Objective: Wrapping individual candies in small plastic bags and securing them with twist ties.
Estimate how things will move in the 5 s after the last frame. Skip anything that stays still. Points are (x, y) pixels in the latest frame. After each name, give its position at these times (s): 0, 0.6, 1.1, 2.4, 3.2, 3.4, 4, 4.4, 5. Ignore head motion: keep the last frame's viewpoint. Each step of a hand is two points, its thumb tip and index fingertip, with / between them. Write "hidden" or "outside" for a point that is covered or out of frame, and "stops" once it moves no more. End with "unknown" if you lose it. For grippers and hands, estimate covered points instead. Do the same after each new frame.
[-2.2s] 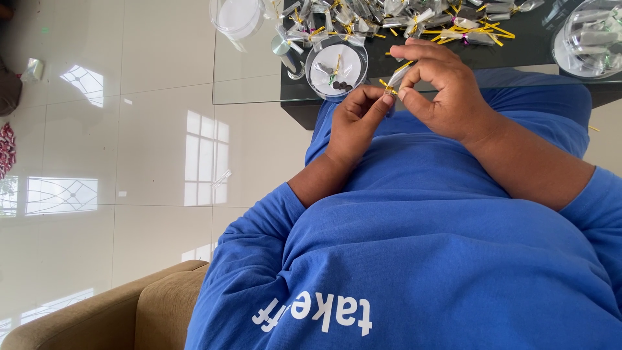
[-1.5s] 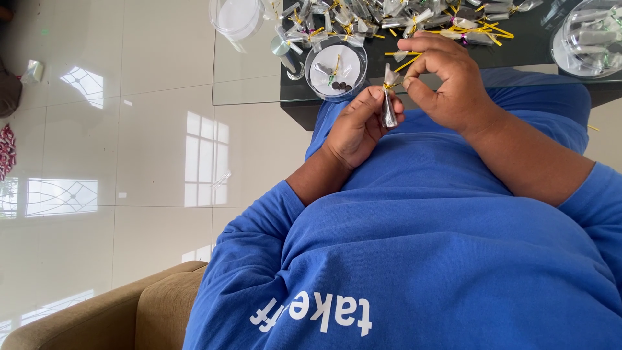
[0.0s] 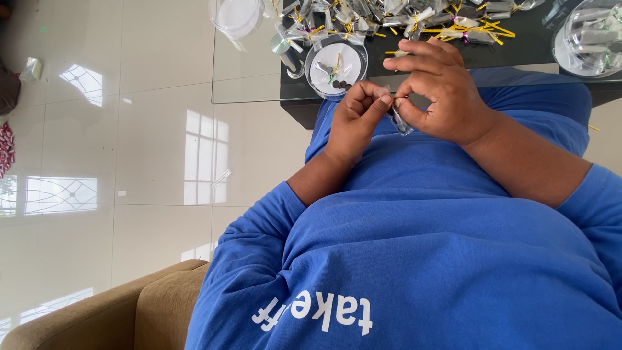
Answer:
clear candy bag with gold twist tie: (397, 113) (396, 103) (396, 107) (409, 96) (403, 96) (404, 103) (398, 96) (406, 90) (397, 97)
left hand: (388, 99)/(385, 97) (385, 95)/(386, 104) (385, 96)/(387, 106) (403, 99)/(405, 97) (397, 98)/(403, 76) (394, 96)/(396, 71) (398, 104)/(393, 69) (389, 93)/(393, 67) (391, 92)/(397, 93)
right hand: (395, 95)/(401, 100) (400, 89)/(405, 88) (396, 97)/(393, 89) (412, 86)/(406, 82) (414, 88)/(410, 90) (410, 88)/(408, 92) (409, 90)/(407, 87) (417, 75)/(415, 75) (402, 90)/(402, 85)

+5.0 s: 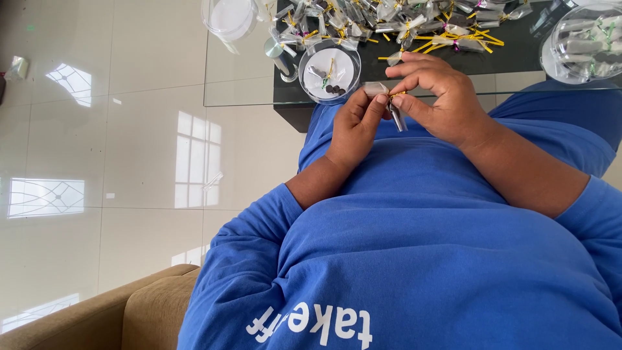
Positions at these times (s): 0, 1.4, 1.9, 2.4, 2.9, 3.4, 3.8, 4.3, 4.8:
clear candy bag with gold twist tie: (389, 103) (386, 101) (385, 97) (386, 91) (391, 121) (394, 97) (380, 91) (385, 94) (387, 96)
left hand: (382, 98)/(388, 99) (390, 106)/(390, 106) (388, 104)/(390, 104) (391, 106)/(390, 105) (401, 124)/(397, 126) (397, 112)/(394, 109) (384, 100)/(386, 105) (388, 105)/(391, 109) (396, 118)/(396, 85)
right hand: (393, 96)/(393, 92) (401, 95)/(403, 98) (404, 85)/(405, 87) (394, 101)/(394, 97) (400, 109)/(401, 110) (405, 103)/(397, 101) (390, 112)/(387, 87) (395, 101)/(394, 97) (396, 99)/(398, 97)

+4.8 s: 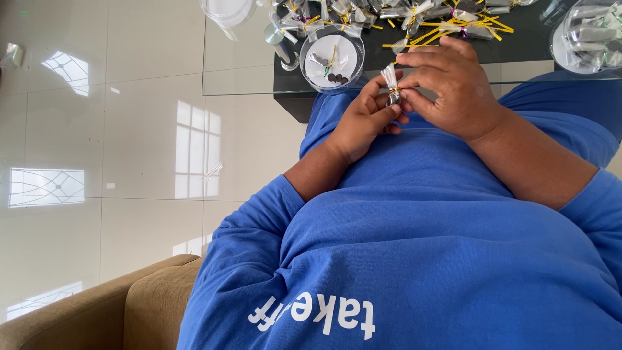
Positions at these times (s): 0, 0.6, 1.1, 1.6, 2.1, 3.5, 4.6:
clear candy bag with gold twist tie: (392, 86) (387, 83) (396, 93) (398, 79) (403, 106) (391, 82) (395, 91)
left hand: (401, 109)/(401, 74) (393, 93)/(395, 96) (399, 101)/(401, 93) (395, 103)/(405, 87) (387, 107)/(410, 110) (398, 101)/(391, 107) (399, 105)/(393, 107)
right hand: (401, 89)/(403, 87) (396, 93)/(402, 97) (408, 92)/(411, 92) (411, 89)/(412, 92) (412, 89)/(410, 91) (406, 96)/(407, 99) (406, 97)/(409, 100)

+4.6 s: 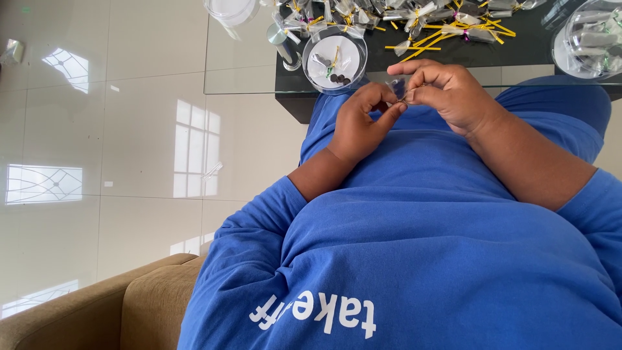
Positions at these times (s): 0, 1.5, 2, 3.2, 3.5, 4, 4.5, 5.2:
clear candy bag with gold twist tie: (398, 91) (395, 94) (395, 97) (340, 55) (331, 60) stops
left hand: (402, 105)/(396, 107) (397, 102)/(391, 88) (400, 104)/(395, 104) (338, 49)/(337, 41) (334, 45)/(331, 32) (371, 90)/(352, 52) (305, 38)/(299, 9) (298, 7)/outside
right hand: (409, 98)/(412, 101) (407, 95)/(410, 94) (413, 89)/(416, 94) (428, 69)/(428, 73) (429, 69)/(429, 72) (427, 68)/(427, 72) (425, 72)/(424, 75) (420, 75)/(419, 77)

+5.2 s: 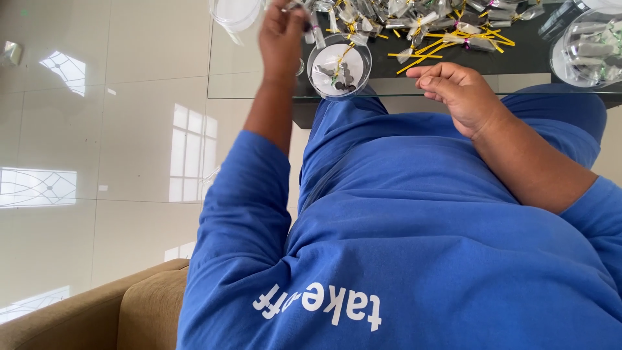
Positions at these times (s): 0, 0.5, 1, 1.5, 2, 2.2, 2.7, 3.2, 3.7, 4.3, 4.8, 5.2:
clear candy bag with gold twist tie: (309, 19) (411, 95) (409, 101) (405, 108) (398, 104) (397, 103) (399, 107) (398, 107) (405, 100) (403, 103) (333, 60) (338, 54)
left hand: (302, 16)/(298, 5) (404, 105)/(415, 93) (408, 105)/(413, 103) (402, 103)/(403, 101) (394, 101)/(396, 99) (394, 101)/(395, 99) (398, 107)/(398, 104) (395, 104)/(397, 104) (403, 107)/(408, 108) (401, 103)/(403, 102) (341, 57)/(316, 37) (346, 56)/(342, 47)
right hand: (421, 83)/(420, 85) (421, 89)/(424, 76) (415, 94)/(418, 92) (414, 94)/(417, 97) (409, 95)/(408, 95) (412, 90)/(406, 87) (406, 96)/(411, 96) (405, 96)/(409, 96) (412, 94)/(415, 93) (413, 96)/(417, 97) (414, 101)/(409, 92) (413, 102)/(409, 95)

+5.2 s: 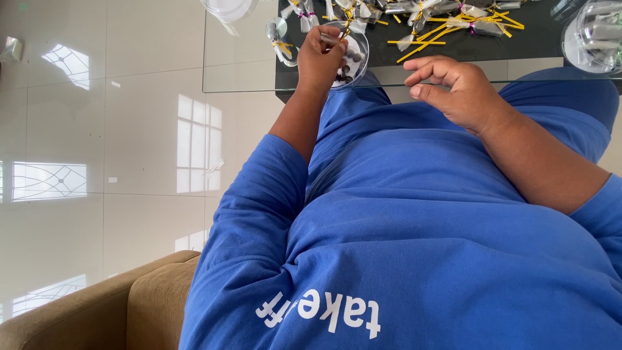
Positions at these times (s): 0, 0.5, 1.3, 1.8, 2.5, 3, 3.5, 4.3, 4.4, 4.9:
clear candy bag with gold twist tie: (335, 41) (338, 37) (331, 40) (346, 48) (338, 45) (342, 50) (342, 40) (334, 44) stops
clear candy bag with yellow twist tie: (280, 44) (280, 44) (280, 44) (280, 44) (280, 44) (280, 44) (280, 44) (280, 44) (281, 46) (288, 56)
left hand: (343, 43)/(339, 34) (334, 36)/(335, 31) (366, 76)/(349, 42) (351, 49)/(342, 18) (328, 55)/(327, 56) (337, 72)/(340, 43) (350, 63)/(349, 53) (347, 61)/(340, 38) (319, 47)/(308, 25) (285, 81)/(289, 56)

